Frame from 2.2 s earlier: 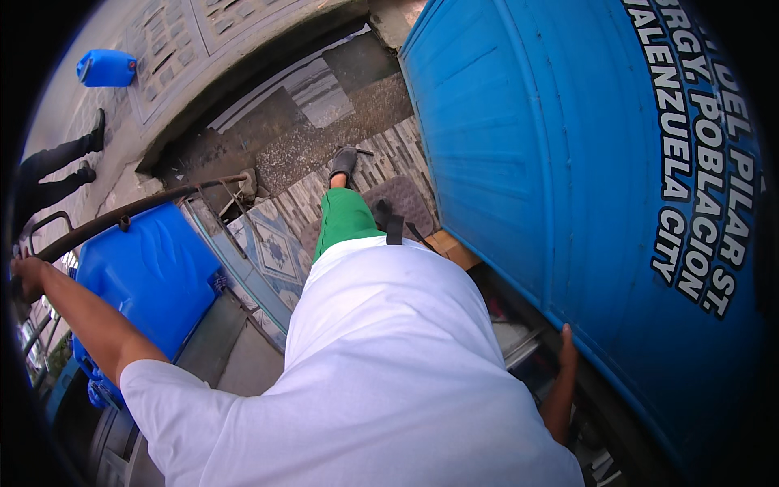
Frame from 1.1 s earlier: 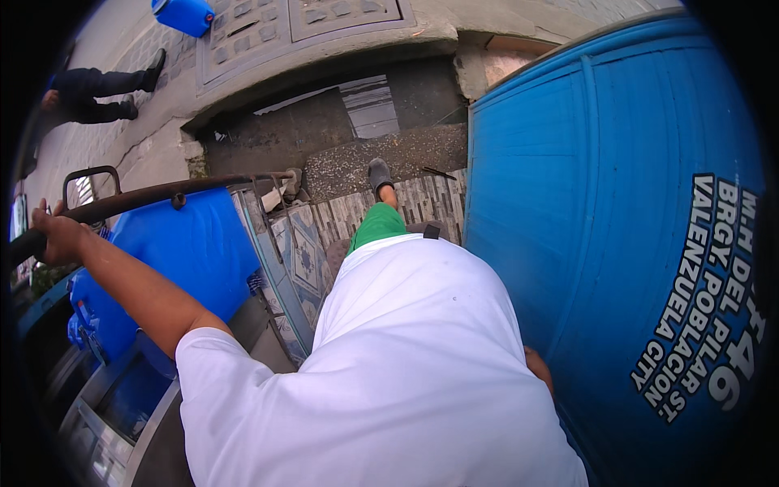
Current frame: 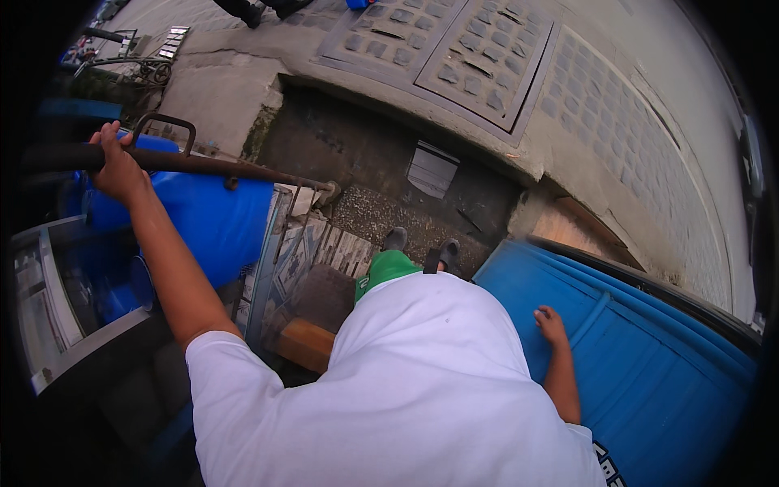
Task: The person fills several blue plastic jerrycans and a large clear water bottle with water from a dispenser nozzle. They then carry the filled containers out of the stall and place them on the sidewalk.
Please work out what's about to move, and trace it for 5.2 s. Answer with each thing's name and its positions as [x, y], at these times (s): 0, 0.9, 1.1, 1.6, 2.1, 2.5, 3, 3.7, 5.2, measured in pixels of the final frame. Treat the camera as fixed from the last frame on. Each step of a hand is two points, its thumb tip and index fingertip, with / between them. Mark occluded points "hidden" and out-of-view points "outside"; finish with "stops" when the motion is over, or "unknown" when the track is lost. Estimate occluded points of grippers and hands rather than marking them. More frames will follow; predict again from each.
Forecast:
left hand: [108, 125]/[102, 130] [117, 122]/[116, 122] [120, 120]/[115, 126] [111, 180]/[112, 180] [144, 225]/[146, 230] [165, 230]/[170, 238] [188, 237]/[199, 258] [192, 106]/[202, 125] [81, 151]/[72, 178]
right hand: [534, 313]/[538, 309] [535, 266]/[545, 258] [520, 236]/[529, 224] outside [453, 16]/[454, 18] outside outside [186, 7]/[190, 10] [106, 146]/[100, 148]

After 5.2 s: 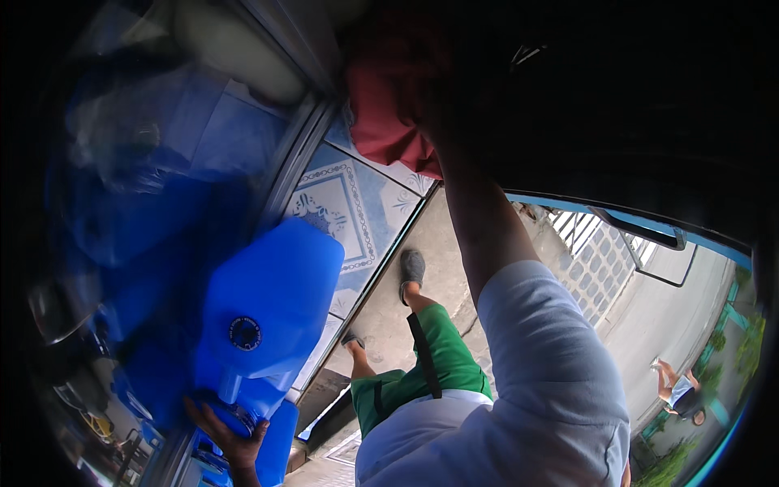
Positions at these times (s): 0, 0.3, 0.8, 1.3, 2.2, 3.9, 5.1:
maroon and navy cloth: [392, 97] [384, 138] [466, 399] [609, 391] [657, 288] [602, 248] [674, 303]
blue jerrycan marked M: [265, 323] [258, 325] [279, 376] [254, 354] [347, 184] outside outside
blue jerrycan with dark blue cap: [278, 444] [278, 444] [278, 444] [278, 444] [278, 444] [235, 401] [369, 161]
left hand: [269, 423]/[201, 397] [269, 425]/[203, 392] [285, 471]/[242, 438] [247, 435]/[189, 391] [326, 329]/[285, 261] [247, 442]/[228, 423] [432, 103]/[385, 116]
right hand: [403, 113]/[416, 76] [399, 184]/[406, 147] [469, 434]/[475, 408] unknown

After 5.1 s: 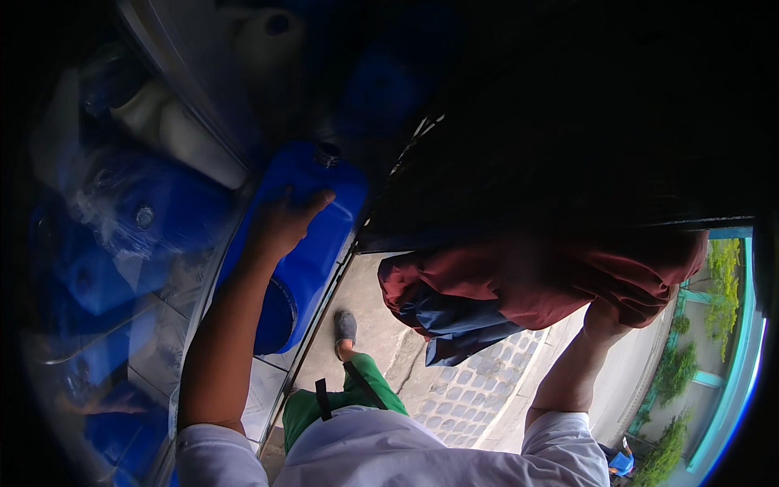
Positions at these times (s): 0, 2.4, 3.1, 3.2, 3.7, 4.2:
maroon and navy cloth: [523, 292] [491, 258] [505, 282] [508, 281] [530, 318] [487, 274]
blue jerrycan with dark blue cap: [296, 237] [322, 168] stops
blue jerrycan with teal cap: hidden [248, 453] [288, 288] [295, 278] [235, 431] [235, 431]
left hand: [331, 197]/[304, 206] outside [292, 278]/[297, 287] [307, 259]/[310, 269] [370, 380]/[329, 344] [433, 216]/[405, 182]
right hand: [608, 272]/[667, 264] [641, 175]/[672, 178] [618, 233]/[652, 227] [622, 238]/[648, 229] [603, 301]/[628, 284] [595, 213]/[617, 182]

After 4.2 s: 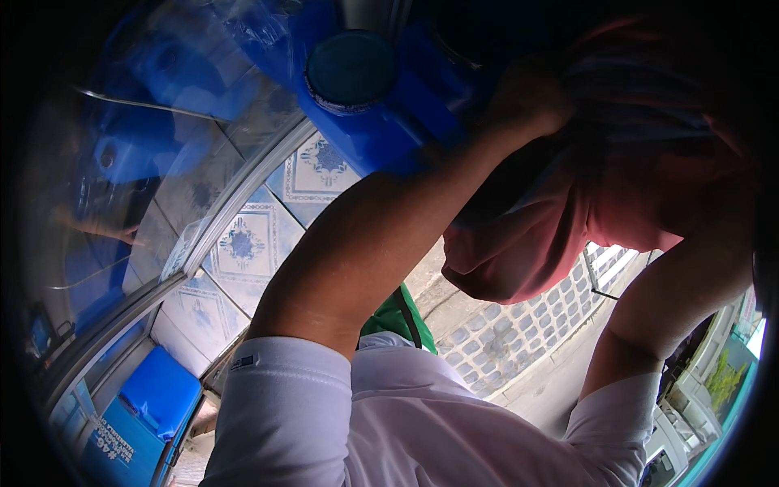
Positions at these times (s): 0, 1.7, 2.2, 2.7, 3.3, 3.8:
aluminium-framed sliding glass window: hidden [138, 267] [138, 267] [138, 267] [119, 309] [120, 290]
left hand: [566, 102]/[547, 74] [159, 433]/[159, 436] [162, 413]/[155, 430] [164, 416]/[155, 429] [91, 394]/[93, 385] [96, 364]/[91, 360]
right hand: [682, 164]/[699, 146] [110, 329]/[96, 324] unknown

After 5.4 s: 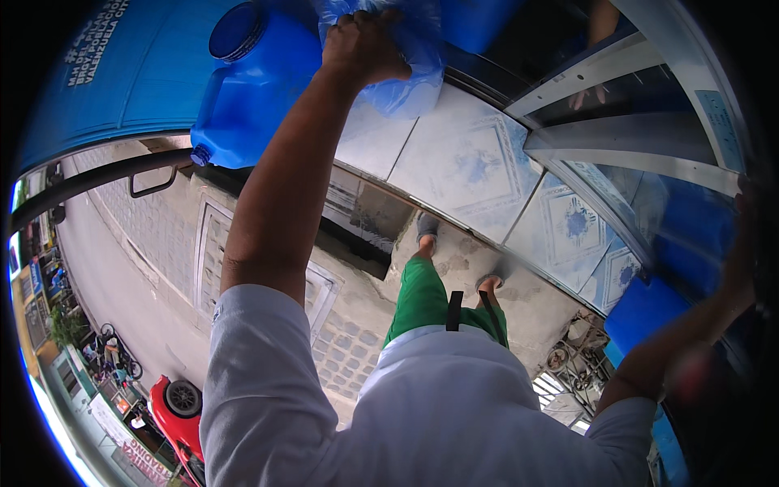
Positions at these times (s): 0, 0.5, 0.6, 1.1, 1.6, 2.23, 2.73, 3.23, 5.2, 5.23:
plastic-wrapped blue jerrycan: [389, 55] [417, 163] [426, 182] [473, 230] [582, 278] [614, 294] [627, 311] [631, 318] stops
blue jerrycan with blue cap: [477, 22] [477, 22] [477, 22] [477, 22] [477, 22] [477, 22] [477, 22] [477, 22] [422, 141] [414, 137]
left hand: [396, 67]/[393, 18] [446, 267]/[427, 222] [415, 244]/[388, 216] [484, 287]/[481, 265] [602, 318]/[584, 279] [645, 321]/[633, 281] [550, 221]/[532, 183] outside [399, 183]/[388, 176] [410, 190]/[408, 179]

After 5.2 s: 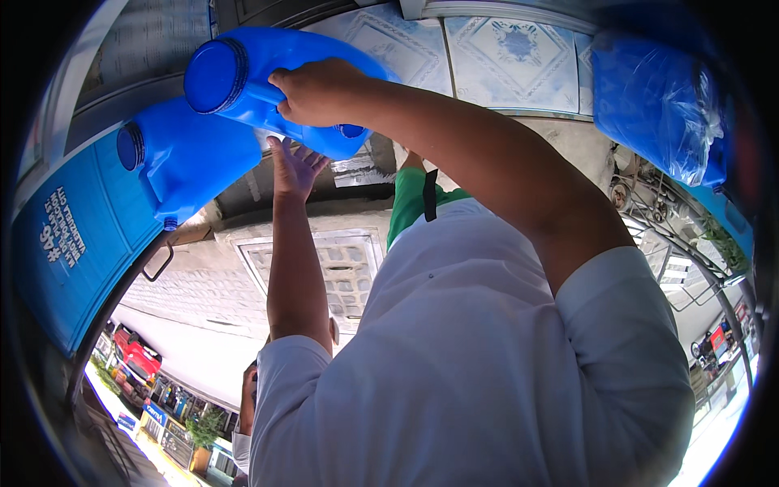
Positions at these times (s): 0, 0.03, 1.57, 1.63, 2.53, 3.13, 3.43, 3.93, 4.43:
blue jerrycan with blue cap: [286, 88] [287, 88] [617, 89] [617, 88] [615, 86] [608, 112] stops
left hand: [267, 134]/[283, 130] [275, 132]/[296, 120] [609, 131]/[581, 96] [610, 128]/[581, 96] [483, 213]/[464, 204] [422, 281]/[419, 281] [429, 288]/[424, 277] [434, 302]/[420, 292] [401, 326]/[398, 313]
right hand: [283, 117]/[283, 86] [286, 116]/[286, 86] [647, 144]/[659, 129] [651, 140]/[663, 125] [661, 108]/[680, 95] [427, 137]/[406, 114] [408, 164]/[390, 146] [417, 170]/[400, 152] [332, 248]/[319, 232]

